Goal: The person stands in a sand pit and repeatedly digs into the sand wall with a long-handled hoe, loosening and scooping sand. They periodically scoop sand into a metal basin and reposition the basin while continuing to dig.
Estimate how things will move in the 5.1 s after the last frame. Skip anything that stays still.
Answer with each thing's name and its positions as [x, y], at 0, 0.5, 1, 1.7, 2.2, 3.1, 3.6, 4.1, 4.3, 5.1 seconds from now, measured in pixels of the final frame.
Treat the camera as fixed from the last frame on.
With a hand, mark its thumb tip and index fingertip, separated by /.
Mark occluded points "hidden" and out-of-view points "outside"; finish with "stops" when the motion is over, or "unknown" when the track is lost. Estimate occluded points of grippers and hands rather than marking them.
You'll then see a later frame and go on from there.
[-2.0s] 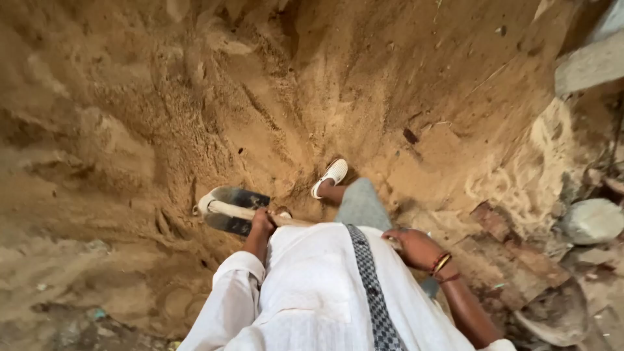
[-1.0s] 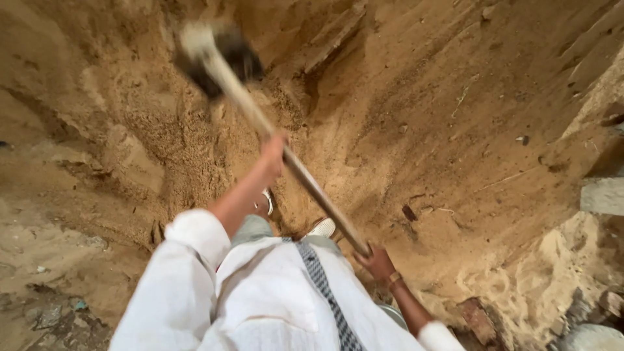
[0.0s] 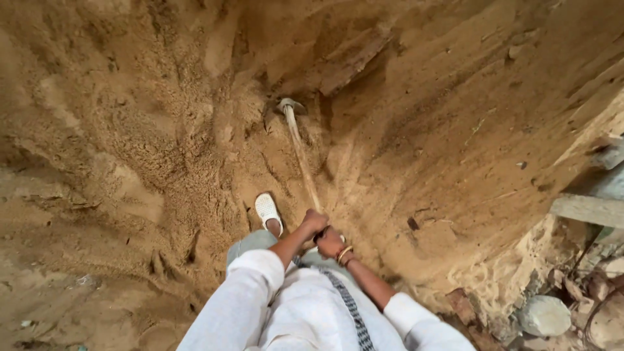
long-handled hoe: [300, 156] [303, 159] [309, 167] [291, 174] [306, 198] [310, 187] [354, 162] [480, 25] [449, 41] [356, 142]
left hand: [327, 215]/[320, 222] [326, 216]/[319, 219] [335, 219]/[321, 220] [272, 228]/[266, 225] [269, 254]/[266, 248] [268, 253]/[265, 248] [292, 247]/[283, 232] [418, 103]/[410, 95] [406, 109]/[400, 99] [335, 208]/[328, 212]
right hand: [315, 237]/[316, 240] [315, 249]/[315, 248] [323, 235]/[320, 239] [378, 221]/[376, 223] [354, 220]/[354, 219] [299, 197]/[298, 201] [333, 173]/[331, 178] [449, 44]/[452, 50] [403, 92]/[402, 96] [327, 186]/[324, 192]

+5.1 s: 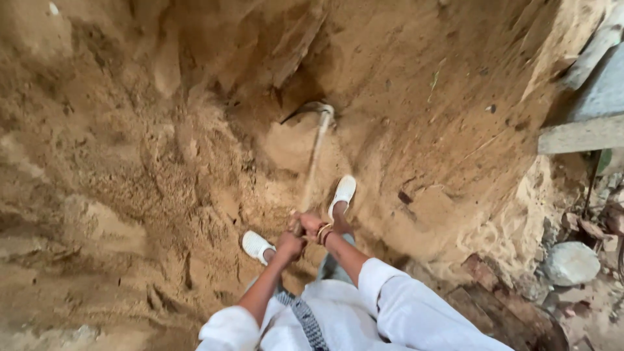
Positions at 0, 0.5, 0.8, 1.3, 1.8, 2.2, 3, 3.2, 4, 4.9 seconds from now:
long-handled hoe: [316, 161] [277, 195] [282, 200] [371, 75] [355, 70] [323, 113] [315, 173] [312, 179] outside [413, 108]
left hand: [305, 240]/[299, 245] [249, 286]/[244, 281] [254, 306]/[244, 295] [319, 188]/[307, 176] [334, 158]/[327, 152] [316, 184]/[306, 181] [294, 255]/[286, 249] [291, 272]/[279, 263] [441, 98]/[429, 85] [397, 176]/[384, 175]
right hand: [295, 214]/[293, 221] [261, 222]/[261, 226] [266, 234]/[267, 239] [339, 119]/[338, 125] [324, 133]/[324, 140] [305, 162]/[305, 165] [303, 187]/[301, 188] [296, 195]/[295, 198] outside/[491, 4] [384, 149]/[383, 149]

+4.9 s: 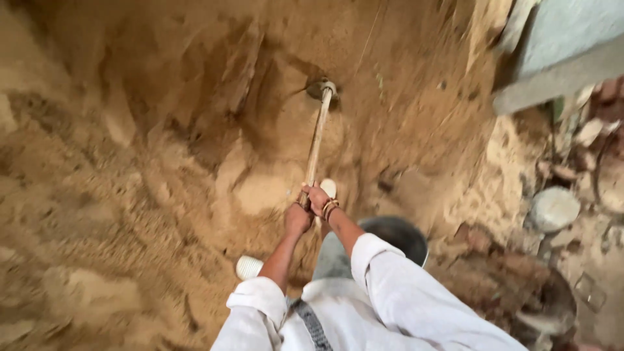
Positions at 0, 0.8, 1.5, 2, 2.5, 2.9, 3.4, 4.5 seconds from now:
long-handled hoe: [317, 141] [305, 201] [265, 229] [297, 238] [284, 282] [309, 288] [303, 264] [280, 239]
left hand: [313, 210]/[304, 211] [295, 285]/[287, 284] [244, 287]/[241, 289] [305, 299]/[304, 306] [313, 327]/[306, 335] [338, 335]/[340, 340] [329, 312]/[330, 309] [267, 295]/[267, 294]
right hand: [301, 184]/[303, 183] [287, 252]/[286, 256] [404, 245]/[399, 239] [387, 337]/[386, 327] [392, 349]/[390, 342] [368, 340]/[365, 330] [337, 306]/[334, 298] [333, 233]/[333, 233]

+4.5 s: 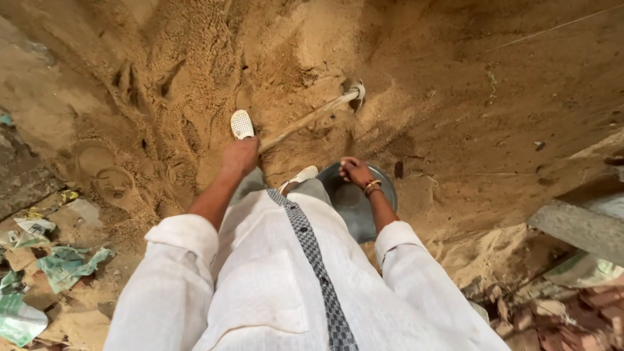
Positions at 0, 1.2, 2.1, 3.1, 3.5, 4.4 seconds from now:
long-handled hoe: [307, 119] [351, 103] [296, 70] [253, 41] [254, 34] [264, 8]
left hand: [253, 146]/[252, 145] [254, 149]/[244, 141] [300, 135]/[299, 145] [261, 100]/[256, 104] [259, 93]/[251, 96] [226, 30]/[223, 24]
right hand: [343, 162]/[340, 161] [336, 99]/[335, 102] [280, 119]/[282, 126] [299, 175]/[301, 176] [309, 164]/[309, 165] [313, 163]/[312, 163]

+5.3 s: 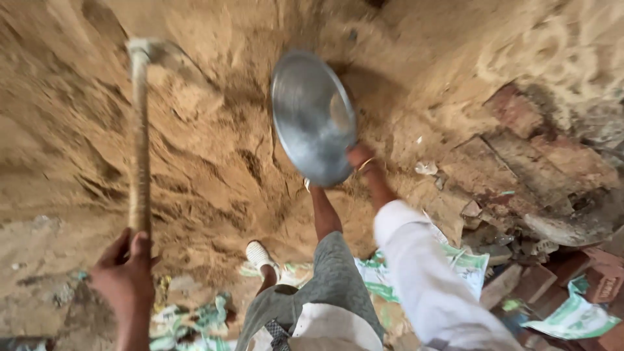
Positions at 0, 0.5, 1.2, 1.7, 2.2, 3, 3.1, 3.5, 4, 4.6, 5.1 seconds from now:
long-handled hoe: [139, 141] [102, 201] [43, 254] [76, 248] [105, 221] [196, 238] [212, 242] [264, 245] [253, 260] [295, 280] [303, 295]
round metal basin: [313, 119] [319, 167] [385, 166] [366, 175] [411, 219] stops
left hand: [139, 233]/[127, 228] [132, 243]/[122, 238] [79, 265]/[74, 265] [113, 271]/[103, 266] [148, 258]/[135, 244] [248, 246]/[258, 246] [270, 253]/[277, 254] [339, 279]/[335, 282] [313, 282]/[319, 284] [287, 228]/[296, 233] [291, 250]/[293, 250]
right hand: [345, 146]/[352, 153] [355, 208]/[353, 211] [358, 255]/[353, 261] [323, 247]/[333, 236] [347, 230]/[347, 227] [245, 272]/[247, 281] [262, 277]/[261, 292] [338, 309]/[337, 316] [298, 319]/[300, 316] outside outside

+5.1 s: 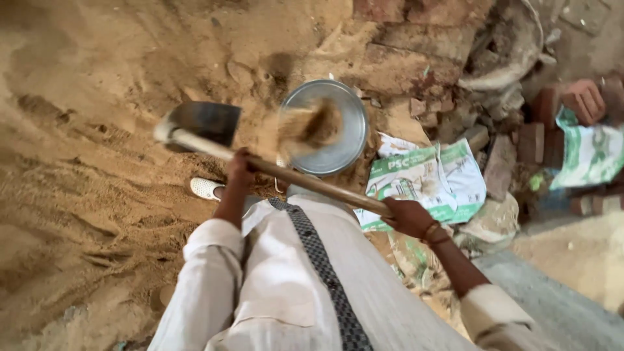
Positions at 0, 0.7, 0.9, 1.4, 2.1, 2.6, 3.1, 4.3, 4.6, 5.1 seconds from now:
long-handled hoe: [265, 167] [242, 199] [242, 213] [169, 191] [101, 132] [192, 129] [192, 128] [282, 157] [226, 152] [149, 57]
left hand: [249, 148]/[252, 150] [223, 191]/[228, 191] [225, 199]/[231, 200] [142, 176]/[149, 180] [194, 150]/[210, 154] [239, 145]/[267, 155] [225, 150]/[250, 159] [268, 141]/[275, 140] [210, 133]/[214, 136] [139, 36]/[156, 44]
right hand: [383, 219]/[383, 205] [377, 165]/[369, 150] [379, 168]/[367, 150] [299, 191]/[302, 174] [200, 158]/[201, 153] [248, 144]/[256, 132] [257, 149]/[259, 141] [397, 225]/[402, 212] [347, 207]/[348, 189] [241, 113]/[239, 95]

